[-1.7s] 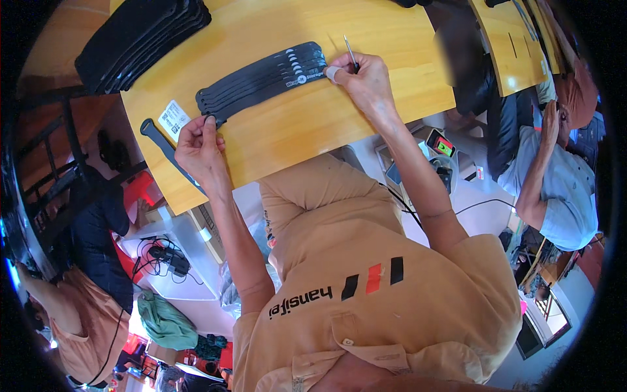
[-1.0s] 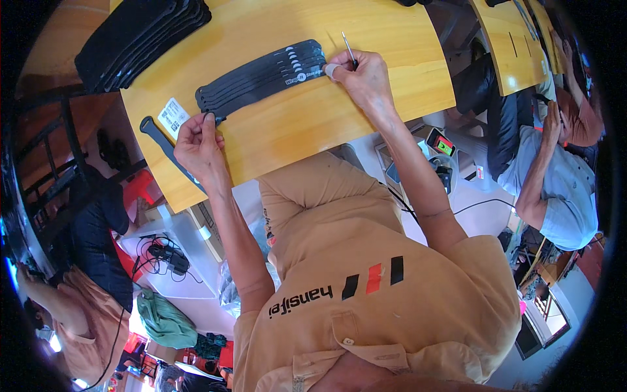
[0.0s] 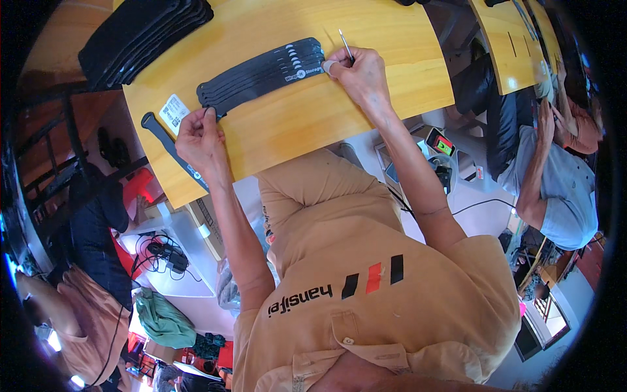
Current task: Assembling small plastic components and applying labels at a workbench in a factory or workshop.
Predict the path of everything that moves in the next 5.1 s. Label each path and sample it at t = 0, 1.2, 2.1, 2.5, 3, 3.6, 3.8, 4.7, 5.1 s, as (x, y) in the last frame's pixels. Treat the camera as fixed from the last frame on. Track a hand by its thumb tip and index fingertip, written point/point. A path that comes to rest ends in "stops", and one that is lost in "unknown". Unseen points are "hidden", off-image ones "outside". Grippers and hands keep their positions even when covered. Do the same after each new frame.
small orange-handled screwdriver: (352, 60) (341, 49) (358, 77) (364, 84) (287, 192) hidden hidden hidden hidden
thin stack of black velcro straps: (169, 147) (169, 147) (169, 147) (173, 145) (197, 176) (192, 198) (193, 199) (189, 201) (189, 189)
left hand: (211, 109)/(208, 110) (208, 104)/(200, 111) (268, 117)/(236, 94) (199, 163)/(180, 162) (225, 176)/(225, 162) (211, 204)/(228, 180) (211, 206)/(230, 182) (225, 206)/(233, 180) (234, 198)/(236, 175)
right hand: (327, 64)/(331, 66) (331, 53)/(329, 56) (335, 64)/(324, 66) (346, 76)/(336, 76) (270, 202)/(251, 198) (309, 208)/(263, 190) (309, 207)/(261, 194) (303, 212)/(257, 207) (318, 205)/(266, 204)

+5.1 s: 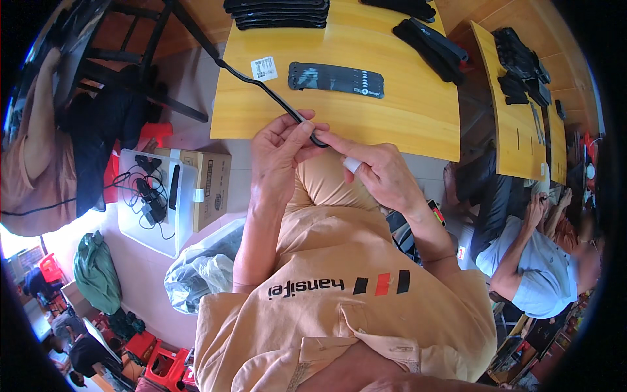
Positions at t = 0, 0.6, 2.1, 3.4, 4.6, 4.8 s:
small orange-handled screwdriver: hidden hidden (344, 161) (327, 168) (326, 157) (325, 156)
thin stack of black velcro straps: (276, 98) (278, 106) (271, 111) (269, 111) (279, 106) (278, 107)
left hand: (305, 122)/(309, 113) (307, 135)/(319, 138) (323, 145)/(319, 148) (300, 150)/(306, 150) (305, 144)/(302, 154) (305, 147)/(302, 153)
right hand: (356, 161)/(324, 138) (344, 159)/(323, 135) (346, 158)/(324, 134) (336, 168)/(309, 145) (326, 160)/(309, 138) (323, 159)/(307, 139)

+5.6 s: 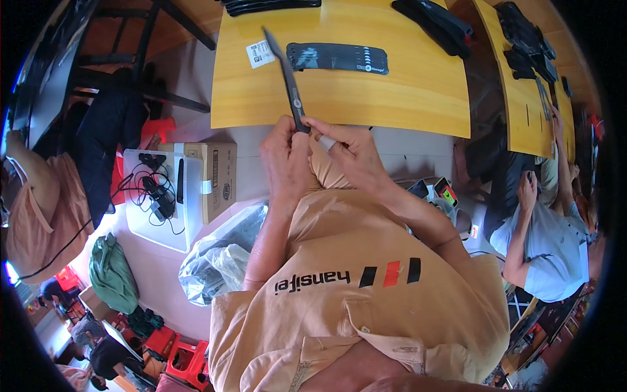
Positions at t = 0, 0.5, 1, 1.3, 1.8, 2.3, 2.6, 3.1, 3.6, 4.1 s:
thin stack of black velcro straps: (289, 78) (280, 85) (276, 89) (271, 92) (269, 102) (271, 94) (262, 97) (266, 87) stops
left hand: (302, 130)/(304, 135) (296, 126)/(305, 128) (296, 126)/(306, 125) (300, 125)/(307, 126) (300, 126)/(305, 132) (297, 121)/(301, 128) (298, 121)/(300, 127) (299, 113)/(301, 124) (288, 114)/(295, 125) (286, 111)/(291, 107)

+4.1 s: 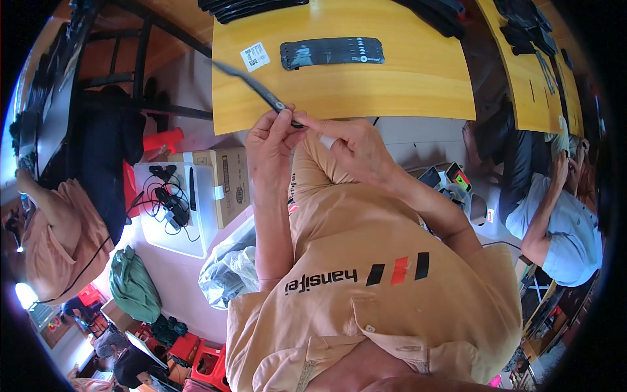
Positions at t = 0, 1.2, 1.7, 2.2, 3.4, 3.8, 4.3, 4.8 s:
thin stack of black velcro straps: (263, 91) (259, 90) (262, 86) (269, 82) (275, 79) (277, 75) (278, 75) (281, 82)
left hand: (284, 111)/(289, 106) (297, 113)/(294, 110) (307, 119)/(303, 113) (308, 121)/(308, 115) (307, 116)/(308, 115) (302, 118)/(308, 115) (300, 120)/(306, 120) (302, 121)/(312, 131)

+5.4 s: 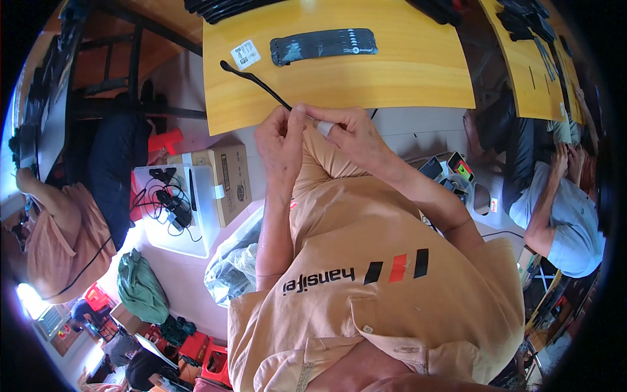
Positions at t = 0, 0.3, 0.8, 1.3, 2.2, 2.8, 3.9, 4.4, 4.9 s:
small orange-handled screwdriver: (315, 122) (331, 130) (343, 142) (341, 116) (363, 138) (359, 145) (489, 119) hidden hidden
thin stack of black velcro straps: (263, 84) (258, 82) (260, 76) (294, 98) (319, 128) (328, 128) (167, 145) (239, 78) (235, 74)
black velcro strap with white logo: hidden hidden hidden hidden (341, 151) (339, 152) (453, 135) (406, 105) (410, 135)
left hand: (297, 109)/(299, 129) (299, 106)/(300, 127) (292, 109)/(295, 129) (289, 118)/(290, 143) (311, 152)/(313, 183) (328, 150)/(328, 175) (148, 189)/(160, 202) (241, 106)/(243, 110) (240, 110)/(232, 117)
right hand: (330, 128)/(302, 106) (334, 133)/(301, 107) (334, 135)/(299, 112) (315, 131)/(318, 127) (355, 136)/(361, 159) (348, 148)/(360, 160) (483, 103)/(485, 118) (457, 114)/(450, 103) (450, 122)/(444, 113)

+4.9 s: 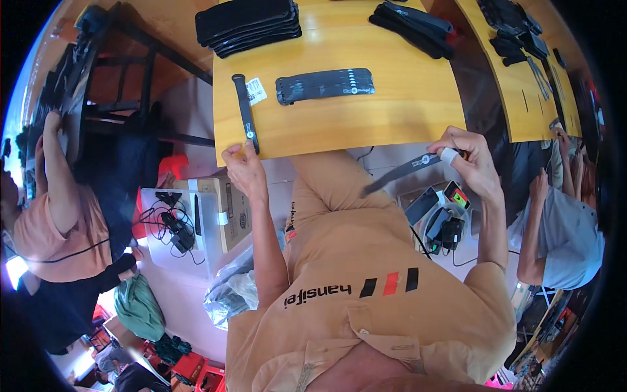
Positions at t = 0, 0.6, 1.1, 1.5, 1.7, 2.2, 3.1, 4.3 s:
small orange-handled screwdriver: hidden (421, 129) (407, 121) (394, 98) (394, 97) stops
black velcro strap with white logo: (402, 171) (354, 153) (336, 128) (328, 102) stops
left hand: (247, 143)/(240, 149) (337, 167)/(336, 165) (292, 133)/(294, 132) (281, 108)/(280, 107) (283, 105)/(281, 104) stops
right hand: (439, 158)/(434, 149) (394, 136)/(393, 131) (389, 121)/(384, 118) (377, 98)/(374, 97) stops

